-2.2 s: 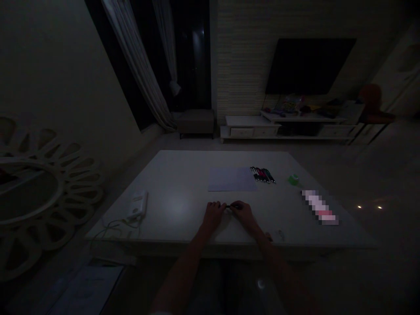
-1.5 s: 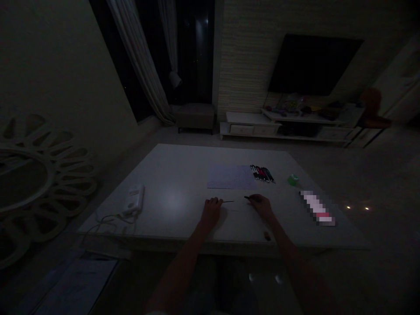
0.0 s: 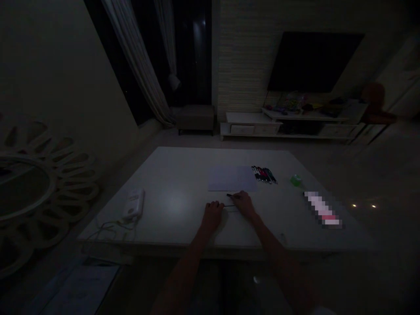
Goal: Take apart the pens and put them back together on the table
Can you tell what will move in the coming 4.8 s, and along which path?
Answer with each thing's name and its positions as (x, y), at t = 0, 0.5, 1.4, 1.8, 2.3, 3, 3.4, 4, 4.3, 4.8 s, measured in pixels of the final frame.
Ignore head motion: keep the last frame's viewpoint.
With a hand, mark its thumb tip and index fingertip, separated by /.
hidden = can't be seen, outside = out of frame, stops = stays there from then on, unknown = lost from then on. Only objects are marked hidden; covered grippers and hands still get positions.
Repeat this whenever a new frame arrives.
thin pen ink refill: (228, 206) (231, 208) (231, 200) (231, 200) (231, 200) (231, 200) (231, 200) (231, 201) (235, 201) (236, 200)
left hand: (219, 212)/(223, 208) (219, 212)/(223, 209) (223, 209)/(224, 210) (232, 208)/(234, 205) unknown
right hand: (233, 196)/(233, 198) (239, 209)/(238, 210) (255, 210)/(253, 208) (262, 211)/(260, 209) (274, 215)/(276, 205) (273, 215)/(277, 205) (273, 214)/(272, 208) (236, 200)/(236, 200) (241, 199)/(240, 200) (241, 200)/(240, 201)

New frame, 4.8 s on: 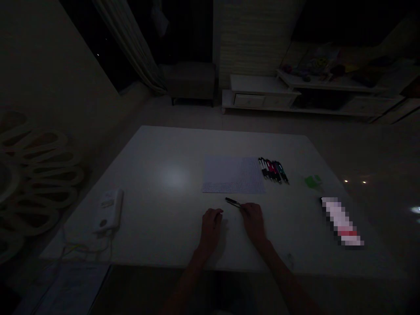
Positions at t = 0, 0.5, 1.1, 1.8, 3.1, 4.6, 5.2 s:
thin pen ink refill: (236, 206) (236, 206) (236, 206) (236, 206) (236, 206) (233, 220) (233, 213)
left hand: (219, 216)/(223, 213) (219, 217)/(223, 217) (222, 217)/(225, 215) (227, 222)/(229, 218) (223, 219)/(227, 215) (227, 218)/(228, 216) (227, 219)/(229, 212)
right hand: (242, 209)/(240, 208) (236, 218)/(234, 219) (238, 218)/(238, 216) (233, 222)/(230, 219) (233, 216)/(233, 211) (235, 219)/(233, 218) (232, 219)/(231, 211)

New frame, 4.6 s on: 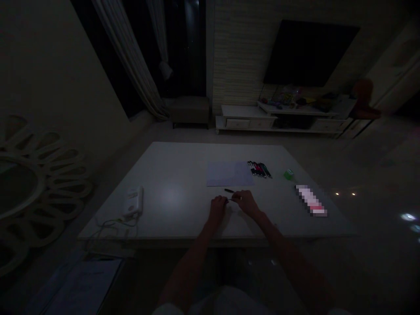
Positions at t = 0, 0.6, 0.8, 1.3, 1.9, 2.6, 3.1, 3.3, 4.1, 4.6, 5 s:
black pen grip section: (230, 191) (230, 191) (230, 191) (230, 191) (232, 190) (236, 193) (242, 192) (240, 192) (238, 191) stops
thin pen ink refill: (231, 199) (231, 197) (231, 197) (229, 198) (224, 192) (229, 195) stops
left hand: (226, 203)/(227, 202) (227, 204)/(228, 199) (227, 204)/(229, 200) (225, 203)/(227, 201) (218, 198)/(221, 194) (223, 201)/(227, 199) stops
right hand: (232, 199)/(231, 198) (230, 199)/(229, 194) (231, 199)/(230, 195) (229, 199)/(229, 192) (232, 191)/(231, 190) (234, 195)/(232, 194) (242, 192)/(243, 192) (238, 191)/(240, 190) (236, 191)/(234, 192) (233, 192)/(232, 193) (233, 193)/(232, 194)

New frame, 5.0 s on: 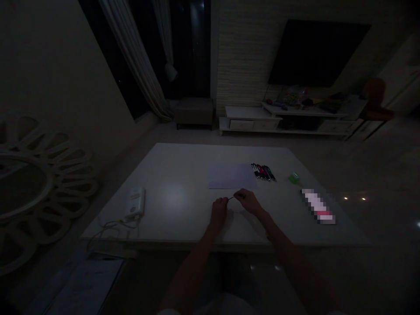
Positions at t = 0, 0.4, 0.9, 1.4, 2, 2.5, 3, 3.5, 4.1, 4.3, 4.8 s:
dark blue click pen body: (226, 200) (227, 200) (227, 200) (227, 201) (230, 203) (232, 202) (233, 205) stops
black pen grip section: (238, 195) (234, 199) (245, 194) (243, 196) (236, 203) (238, 202) (239, 204) (238, 206) (237, 207) (238, 208) (243, 203)
right hand: (235, 196)/(235, 197) (232, 201)/(230, 198) (245, 196)/(244, 196) (243, 197)/(240, 196) (236, 202)/(236, 202) (238, 200)/(241, 209) (240, 201)/(242, 212) (239, 202)/(241, 211) (237, 204)/(239, 213) (238, 205)/(241, 215) (240, 211)/(237, 210)

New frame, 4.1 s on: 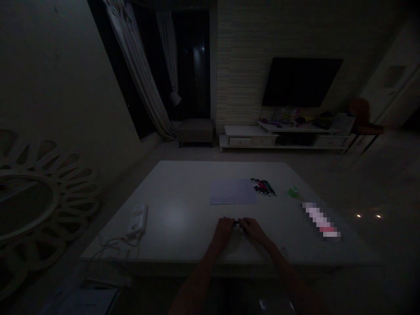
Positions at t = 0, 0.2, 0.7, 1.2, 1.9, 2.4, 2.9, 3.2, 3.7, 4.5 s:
dark blue click pen body: (234, 221) (235, 223) (234, 222) (259, 200) (249, 201) (256, 208) (248, 195) (234, 186) (229, 190) (227, 191)
black pen grip section: (239, 222) (239, 223) (244, 218) (250, 211) (241, 209) (248, 217) (238, 203) (225, 191) (221, 194) (221, 195)
left hand: (234, 227)/(234, 225) (232, 227)/(235, 224) (230, 225)/(232, 219) (213, 216)/(211, 209) (213, 216)/(211, 209) (215, 213)/(213, 203) stops
right hand: (238, 219)/(241, 229) (240, 220)/(243, 231) (242, 227)/(239, 226) (262, 194)/(259, 206) (255, 193)/(246, 195) (264, 200)/(253, 201) (245, 190)/(241, 196) (224, 187)/(224, 189) (221, 192)/(220, 195) (220, 193)/(220, 196)

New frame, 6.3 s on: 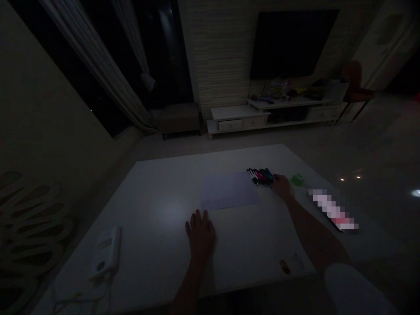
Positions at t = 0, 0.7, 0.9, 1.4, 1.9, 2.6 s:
left hand: (209, 224)/(206, 212) (189, 242)/(192, 229) (171, 263)/(178, 245) (173, 262)/(175, 245) (172, 280)/(176, 260) (175, 304)/(179, 279)

